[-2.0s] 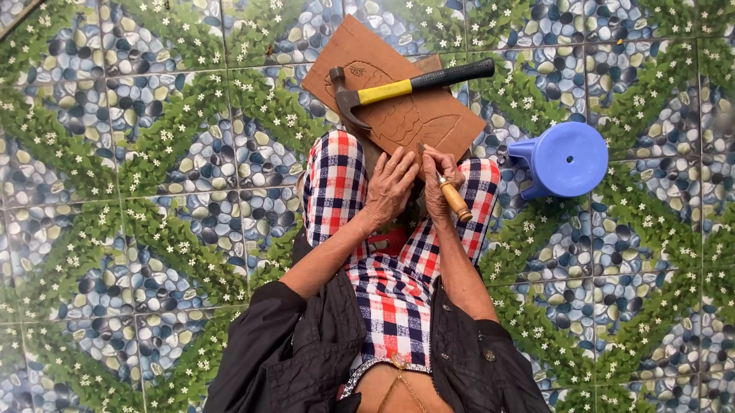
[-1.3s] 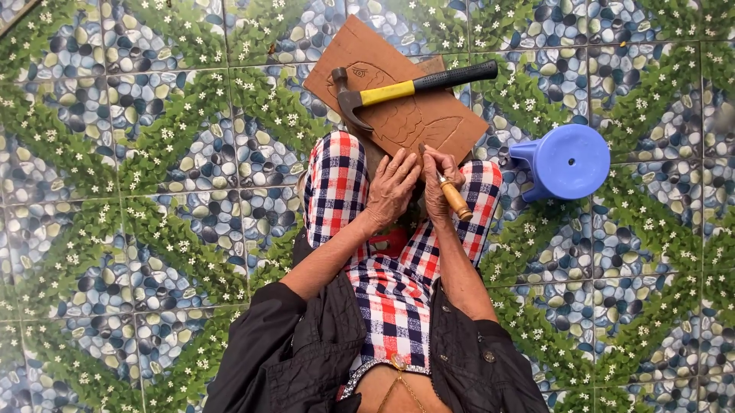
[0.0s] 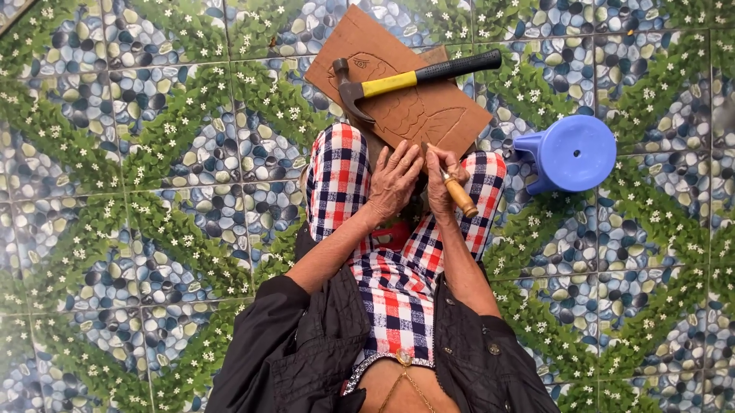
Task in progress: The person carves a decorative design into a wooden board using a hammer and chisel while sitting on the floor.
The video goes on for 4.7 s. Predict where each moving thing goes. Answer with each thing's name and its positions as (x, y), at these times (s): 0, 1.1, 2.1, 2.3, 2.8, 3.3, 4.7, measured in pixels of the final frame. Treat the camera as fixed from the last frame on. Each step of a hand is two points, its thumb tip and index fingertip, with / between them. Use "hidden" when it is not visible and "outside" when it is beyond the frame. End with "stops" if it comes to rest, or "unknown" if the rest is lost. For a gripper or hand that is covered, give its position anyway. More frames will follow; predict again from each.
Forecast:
wooden-handled carving chisel: (449, 182) (450, 182) (453, 177) (456, 176) (513, 184) (506, 178) (449, 175)
left hand: (417, 176)/(422, 159) (418, 176)/(422, 159) (419, 177)/(423, 160) (419, 178)/(423, 161) (439, 171)/(439, 149) (442, 205)/(435, 202) (417, 178)/(421, 159)
right hand: (428, 149)/(428, 148) (428, 150)/(427, 150) (431, 148)/(431, 151) (434, 146)/(434, 149) (502, 150)/(499, 153) (494, 146)/(490, 148) (428, 151)/(429, 150)

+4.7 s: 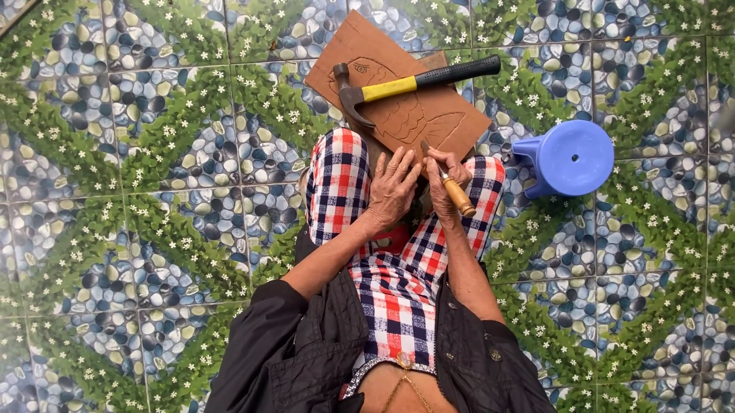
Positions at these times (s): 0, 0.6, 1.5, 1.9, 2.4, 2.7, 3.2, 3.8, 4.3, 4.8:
wooden-handled carving chisel: (448, 181) (451, 179) (452, 179) (451, 178) (451, 180) (453, 187) (454, 186) (458, 208) (500, 207) (443, 221)
left hand: (415, 183)/(420, 164) (412, 184)/(419, 166) (411, 183)/(420, 165) (411, 184)/(419, 165) (409, 185)/(419, 165) (410, 185)/(419, 166) (409, 184)/(419, 165) (419, 180)/(427, 159) (443, 179)/(451, 156) (446, 189)/(446, 182)
right hand: (427, 157)/(428, 156) (428, 154)/(428, 154) (429, 153)/(429, 152) (429, 154)/(429, 156) (426, 155)/(429, 154) (427, 162)/(429, 163) (428, 161)/(429, 161) (445, 177)/(447, 173) (487, 179)/(489, 174) (438, 198)/(446, 185)

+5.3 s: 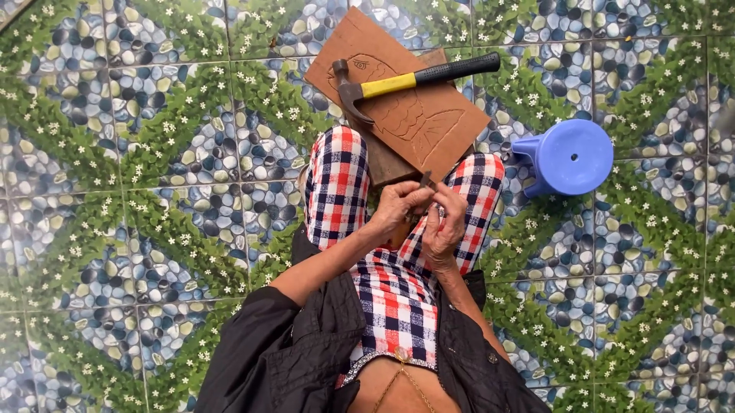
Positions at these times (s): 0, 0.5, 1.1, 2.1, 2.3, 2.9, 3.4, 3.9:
wooden-handled carving chisel: (411, 213) (459, 212) (448, 197) (433, 186) (433, 186) (449, 201) (460, 194) (446, 200)
left hand: (432, 191)/(431, 191) (421, 179)/(423, 168) (412, 161)/(378, 132) (418, 170)/(420, 155) (420, 166)/(420, 154) (419, 163)/(411, 136) (450, 213)/(459, 196) (418, 185)/(422, 166)
right hand: (436, 206)/(434, 195) (453, 215)/(452, 206) (441, 203)/(444, 179) (424, 189)/(426, 163) (426, 194)/(427, 168) (445, 209)/(443, 184) (456, 202)/(462, 177) (438, 207)/(439, 181)

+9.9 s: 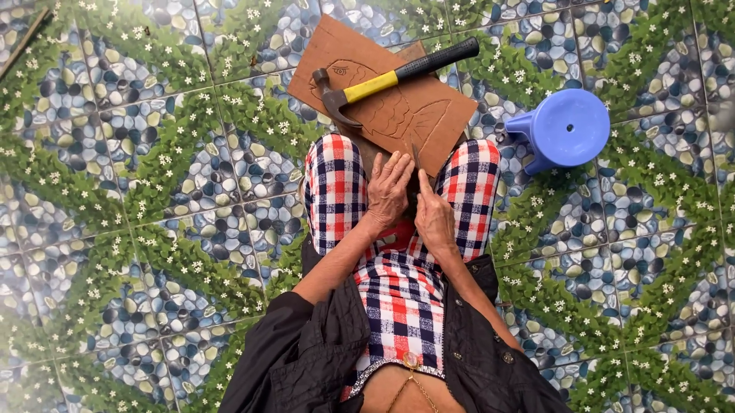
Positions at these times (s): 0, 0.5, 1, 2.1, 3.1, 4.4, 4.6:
wooden-handled carving chisel: (427, 189) (427, 185) (430, 191) (437, 196) (474, 179) (436, 192) (436, 191)
left hand: (402, 178)/(413, 161) (403, 179)/(414, 161) (403, 179)/(414, 161) (404, 177)/(414, 160) (419, 153)/(420, 116) (404, 181)/(409, 154) (406, 179)/(410, 153)
right hand: (421, 196)/(420, 171) (420, 190)/(421, 164) (420, 198)/(421, 172) (431, 201)/(430, 178) (466, 193)/(473, 169) (426, 200)/(425, 173) (427, 199)/(425, 173)

